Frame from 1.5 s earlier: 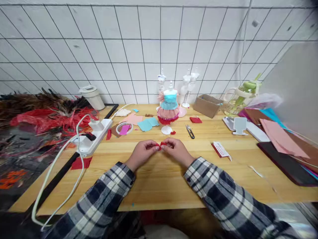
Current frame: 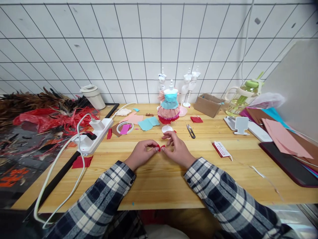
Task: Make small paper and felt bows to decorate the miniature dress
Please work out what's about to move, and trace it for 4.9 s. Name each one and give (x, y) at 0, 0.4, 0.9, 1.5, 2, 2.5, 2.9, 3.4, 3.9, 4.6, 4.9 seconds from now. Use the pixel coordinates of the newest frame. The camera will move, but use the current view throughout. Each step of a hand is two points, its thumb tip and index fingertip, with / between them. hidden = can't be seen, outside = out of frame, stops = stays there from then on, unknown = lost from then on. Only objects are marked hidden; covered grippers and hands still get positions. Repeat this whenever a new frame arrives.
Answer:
red felt bow: (160, 147) (158, 147) (157, 146) (171, 132) (173, 130) (170, 100) (167, 104) (166, 107) (165, 105) stops
mini mannequin with ruffled dress: (168, 109) (168, 109) (168, 109) (170, 107) (168, 107) (162, 120) (162, 121) (163, 122) (160, 121) stops
left hand: (159, 148)/(159, 149) (163, 153)/(161, 150) (161, 151)/(158, 152) (170, 128)/(167, 125) (169, 126)/(167, 131) (163, 142)/(163, 149) (163, 142)/(163, 149) stops
right hand: (163, 148)/(163, 135) (162, 146)/(163, 147) (160, 146)/(161, 146) (171, 135)/(170, 136) (170, 137)/(170, 137) (174, 100)/(173, 103) (169, 106)/(168, 110) (167, 110)/(168, 111) (168, 109)/(165, 109) (169, 110)/(164, 112) (168, 111)/(163, 108)

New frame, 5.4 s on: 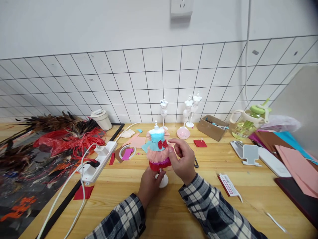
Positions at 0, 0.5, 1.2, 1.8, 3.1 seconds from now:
red felt bow: (162, 144) (162, 134) (172, 128) stops
mini mannequin with ruffled dress: (159, 153) (158, 137) (167, 131) stops
left hand: (163, 171)/(163, 174) (162, 149)/(160, 153) (169, 144)/(167, 149) (157, 151)/(159, 149) (143, 167)/(146, 166)
right hand: (171, 149)/(168, 142) (172, 178)/(166, 175) (168, 176)/(162, 174) (169, 176)/(163, 174) (192, 232)/outside

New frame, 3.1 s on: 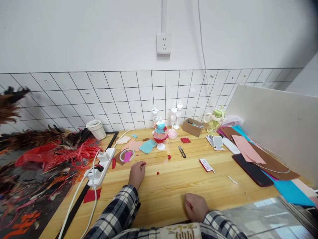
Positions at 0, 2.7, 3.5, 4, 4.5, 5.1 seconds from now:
magenta paper strip: (128, 157) (137, 163) (148, 168) (152, 168) (159, 168) (160, 168)
left hand: (144, 164)/(146, 163) (136, 159)/(137, 159) (149, 166)/(144, 163) (153, 169)/(150, 160) (158, 179)/(155, 162) (157, 177)/(162, 175)
right hand: (187, 202)/(187, 207) (186, 196)/(189, 200) (161, 174)/(156, 171) (158, 179)/(153, 172) (162, 171)/(156, 168) (164, 175)/(161, 174)

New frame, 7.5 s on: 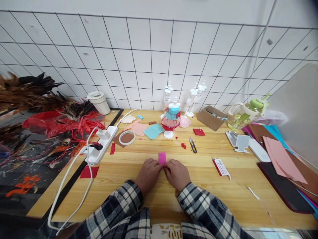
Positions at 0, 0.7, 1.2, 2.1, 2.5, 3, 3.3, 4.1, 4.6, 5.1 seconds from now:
magenta paper strip: (162, 159) (163, 160) (162, 162) (163, 164) (164, 165) (164, 166) (163, 166) (149, 158) (140, 153) (145, 152)
left hand: (162, 169)/(162, 169) (161, 169)/(162, 169) (162, 169)/(163, 169) (162, 169)/(163, 169) (162, 170)/(163, 169) (161, 168)/(162, 169) (162, 169)/(164, 166) (160, 170)/(162, 172) (140, 154)/(142, 149) (139, 157)/(144, 154)
right hand: (165, 167)/(165, 169) (165, 167)/(165, 167) (165, 167)/(166, 169) (165, 167)/(165, 167) (166, 167)/(165, 167) (165, 167)/(165, 168) (165, 168)/(165, 169) (164, 170)/(164, 171) (195, 174)/(194, 168) (230, 177)/(233, 173)

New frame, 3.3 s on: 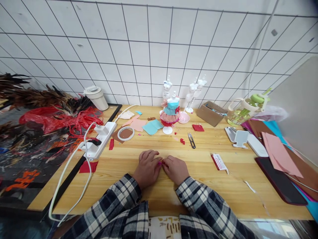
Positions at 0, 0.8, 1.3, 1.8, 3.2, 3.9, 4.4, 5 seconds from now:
magenta paper strip: (161, 161) (147, 154) (139, 149) (144, 148) stops
short white tape strip: (227, 171) (227, 171) (227, 171) (227, 171) (166, 147) (167, 154) (166, 155) (166, 151)
left hand: (160, 164)/(162, 161) (158, 165)/(160, 167) (139, 149)/(140, 144) (138, 152)/(143, 150) (160, 143)/(163, 154) (163, 150)/(164, 156) (164, 154)/(164, 158) (164, 153)/(165, 155)
right hand: (163, 164)/(163, 164) (162, 165)/(162, 166) (193, 169)/(192, 163) (228, 172)/(230, 167) (170, 148)/(168, 147) (169, 152)/(167, 152) (168, 153)/(165, 154) (165, 153)/(163, 152)

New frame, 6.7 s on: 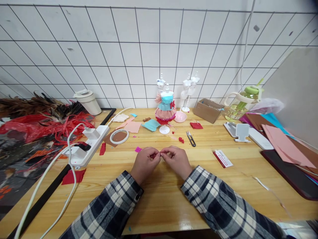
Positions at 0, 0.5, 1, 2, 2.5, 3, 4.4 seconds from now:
short white tape strip: (160, 153) (161, 154) (160, 153) (161, 152) (163, 154) (166, 150) hidden
right hand: (162, 154)/(160, 154) (162, 156)/(162, 156) (161, 154)/(159, 154) (162, 153)/(161, 154) (163, 155)/(163, 155) (168, 149)/(169, 149) (173, 147)/(168, 143)

